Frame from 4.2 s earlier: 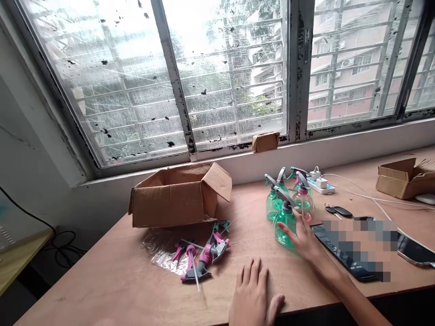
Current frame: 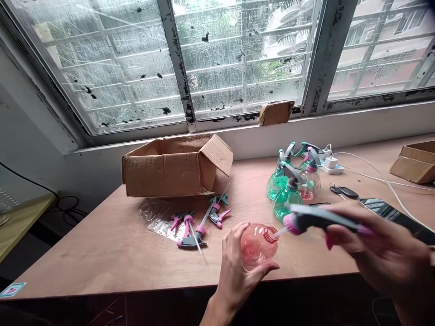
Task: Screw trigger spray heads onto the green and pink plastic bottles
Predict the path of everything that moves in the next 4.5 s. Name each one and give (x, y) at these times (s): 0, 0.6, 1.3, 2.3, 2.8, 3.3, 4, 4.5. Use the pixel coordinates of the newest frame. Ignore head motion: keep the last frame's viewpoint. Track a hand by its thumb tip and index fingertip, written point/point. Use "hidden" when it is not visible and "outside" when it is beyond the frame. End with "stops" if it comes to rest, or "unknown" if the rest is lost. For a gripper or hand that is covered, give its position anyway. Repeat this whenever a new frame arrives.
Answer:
pink plastic bottle: (258, 246) (263, 249) (265, 253) (263, 253) (262, 250) (265, 256) (270, 255) (265, 241)
pink and grey trigger spray head: (319, 220) (292, 221) (280, 221) (261, 221) (265, 216) (268, 220) (310, 212) (295, 202)
left hand: (278, 269)/(248, 225) (278, 273)/(254, 226) (281, 270)/(260, 224) (278, 265)/(260, 224) (276, 266)/(258, 222) (287, 289)/(263, 225) (277, 287)/(262, 235) (278, 270)/(248, 226)
right hand: (326, 231)/(323, 213) (274, 232)/(266, 223) (269, 237)/(261, 226) (266, 237)/(257, 223) (267, 234)/(254, 228) (268, 242)/(251, 225) (299, 234)/(292, 239) (282, 210)/(274, 215)

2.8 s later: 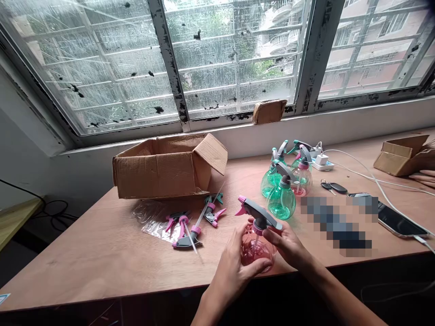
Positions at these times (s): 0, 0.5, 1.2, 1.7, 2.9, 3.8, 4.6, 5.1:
pink plastic bottle: (258, 248) (260, 254) (265, 253) (260, 239) (244, 193) (247, 188) stops
pink and grey trigger spray head: (259, 215) (262, 218) (301, 208) (288, 200) (247, 168) stops
left hand: (270, 263)/(252, 221) (281, 285)/(258, 223) (271, 284)/(257, 233) (273, 267)/(243, 225) (274, 264)/(249, 228) unknown
right hand: (261, 232)/(248, 227) (262, 239)/(245, 224) (291, 230)/(285, 235) (275, 207)/(268, 213) (237, 185)/(248, 166) unknown

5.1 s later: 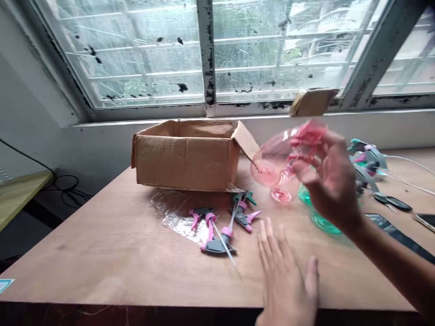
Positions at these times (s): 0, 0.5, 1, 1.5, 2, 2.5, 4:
pink plastic bottle: (280, 158) (308, 230) (307, 233) (307, 233) (291, 230) (329, 266) (343, 276)
pink and grey trigger spray head: (218, 245) (222, 243) (229, 244) outside outside hidden (361, 230)
left hand: (313, 267)/(282, 227) (230, 260)/(218, 224) (222, 245)/(225, 243) outside (305, 249)/(261, 207) (343, 301)/(312, 236) (363, 309)/(322, 231)
right hand: (289, 165)/(299, 134) (298, 232)/(295, 206) (323, 232)/(318, 199) outside/(312, 318) outside outside (354, 266)/(314, 229)

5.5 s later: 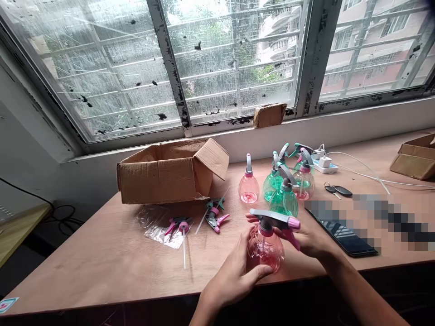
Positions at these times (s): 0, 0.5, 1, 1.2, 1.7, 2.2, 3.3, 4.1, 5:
pink plastic bottle: (265, 250) (267, 253) (266, 251) (266, 251) (261, 245) (267, 251) (254, 233) (269, 246) (258, 231)
pink and grey trigger spray head: (275, 222) (266, 225) (266, 216) (266, 214) (262, 211) (287, 213) (274, 194) (299, 205) (268, 203)
right hand: (272, 233)/(253, 226) (270, 237)/(252, 230) (271, 237)/(249, 225) (266, 232)/(250, 223) (259, 230)/(248, 221) (289, 236)/(269, 228) (270, 211)/(262, 209) (282, 215)/(282, 228) (249, 233)/(255, 208)

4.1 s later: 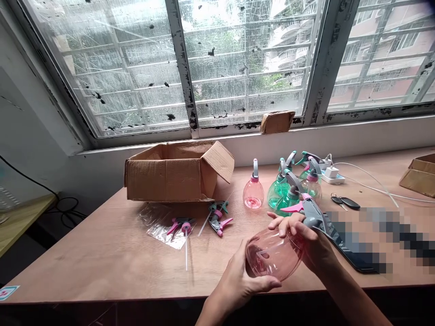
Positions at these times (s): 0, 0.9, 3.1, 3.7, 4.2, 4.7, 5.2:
pink plastic bottle: (274, 253) (262, 236) (256, 207) stops
pink plastic bottle: hidden hidden hidden hidden (230, 249) (229, 254) (233, 258)
pink and grey trigger spray head: (307, 213) (274, 209) (257, 181) stops
left hand: (283, 289)/(262, 237) (266, 257)/(244, 229) unknown
right hand: (290, 222)/(289, 235) (254, 238)/(260, 213) (274, 194)/(267, 191) (210, 261)/(205, 243) (235, 254)/(229, 220) (221, 221)/(208, 219) (217, 215)/(214, 216)

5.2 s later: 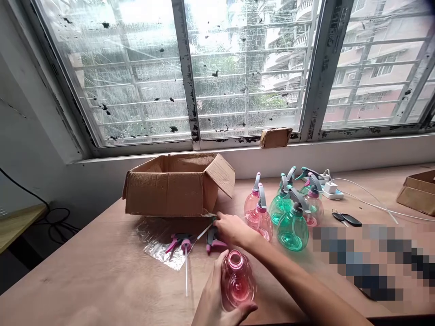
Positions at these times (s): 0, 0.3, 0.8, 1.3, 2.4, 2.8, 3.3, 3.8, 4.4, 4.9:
pink plastic bottle: (238, 281) (239, 280) (266, 284) (274, 293) (266, 283) (266, 288) (268, 288) (264, 283) (259, 271) (261, 280)
pink and grey trigger spray head: (214, 240) (214, 222) (375, 243) (423, 271) (273, 257) (278, 257) (278, 257) (264, 241) (264, 233) (283, 252)
left hand: (252, 305)/(228, 250) (251, 306)/(230, 251) outside/(254, 248) outside/(267, 260) (286, 325)/(260, 246) (282, 318)/(262, 243) (277, 321)/(253, 241) (277, 308)/(257, 243) (274, 293)/(251, 241) (281, 310)/(256, 246)
right hand: (220, 231)/(217, 231) (222, 225)/(213, 219) (352, 252)/(350, 228) (383, 262)/(367, 247) (273, 264)/(261, 257) (274, 265)/(258, 242) (279, 265)/(259, 253) (263, 264)/(254, 254) (269, 253)/(255, 241) (259, 258)/(249, 238)

